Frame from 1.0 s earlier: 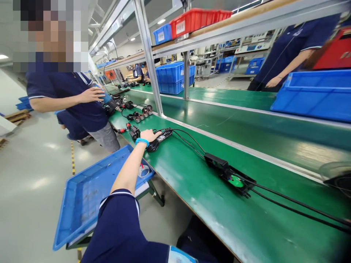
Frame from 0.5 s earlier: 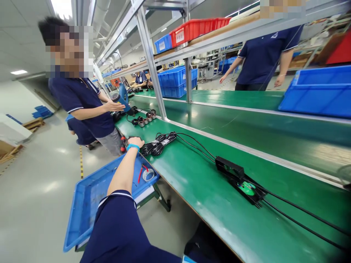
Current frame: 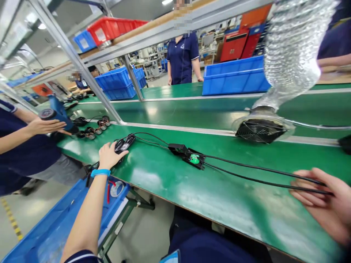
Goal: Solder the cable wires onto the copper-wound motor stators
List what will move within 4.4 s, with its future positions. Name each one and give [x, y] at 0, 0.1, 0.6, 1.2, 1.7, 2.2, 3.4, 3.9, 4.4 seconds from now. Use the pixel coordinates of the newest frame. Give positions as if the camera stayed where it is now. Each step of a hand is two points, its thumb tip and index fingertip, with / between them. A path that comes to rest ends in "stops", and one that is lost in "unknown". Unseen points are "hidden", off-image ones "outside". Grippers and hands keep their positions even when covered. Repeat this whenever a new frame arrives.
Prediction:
black cable assembly with circuit box and round cap: [178, 150] [178, 150] [160, 148] [166, 131] [165, 137] [162, 139] [158, 140] [162, 141] [154, 137]
black cable assembly with circuit box and round cap: [195, 159] [195, 159] [179, 152] [174, 151] [173, 149] [163, 151] [155, 150] [161, 151] [150, 143]
left hand: [122, 150]/[113, 143] [127, 152]/[115, 142] [135, 142]/[130, 133] [166, 127]/[164, 129] [166, 146]/[165, 142] [159, 159]/[155, 153] [158, 156]/[141, 135] [163, 156]/[162, 141] [158, 143]/[157, 133]
right hand: [304, 168]/[298, 177] [306, 165]/[300, 174] [268, 162]/[261, 161] [258, 164]/[248, 158] [252, 167]/[246, 163] [233, 165]/[229, 165] [268, 180]/[259, 174] [269, 182]/[259, 174] outside

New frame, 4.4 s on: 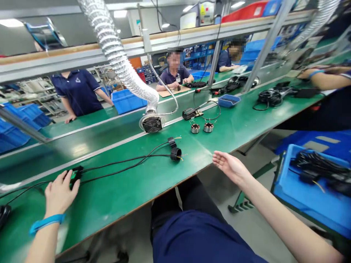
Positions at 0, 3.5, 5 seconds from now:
black cable assembly with circuit box and round cap: [76, 172] [79, 158] [79, 158]
black cable assembly with circuit box and round cap: [73, 183] [90, 154] [90, 154]
copper-wound motor stator: [195, 128] [196, 127] [176, 146]
soldering iron: hidden [206, 129] [184, 146]
thin solder wire: hidden [96, 116] [124, 130]
left hand: [84, 176]/[80, 167] [124, 167]/[127, 156] [159, 144]/[161, 144]
right hand: [217, 154]/[215, 152] [198, 122]/[198, 122] [174, 148]/[175, 137]

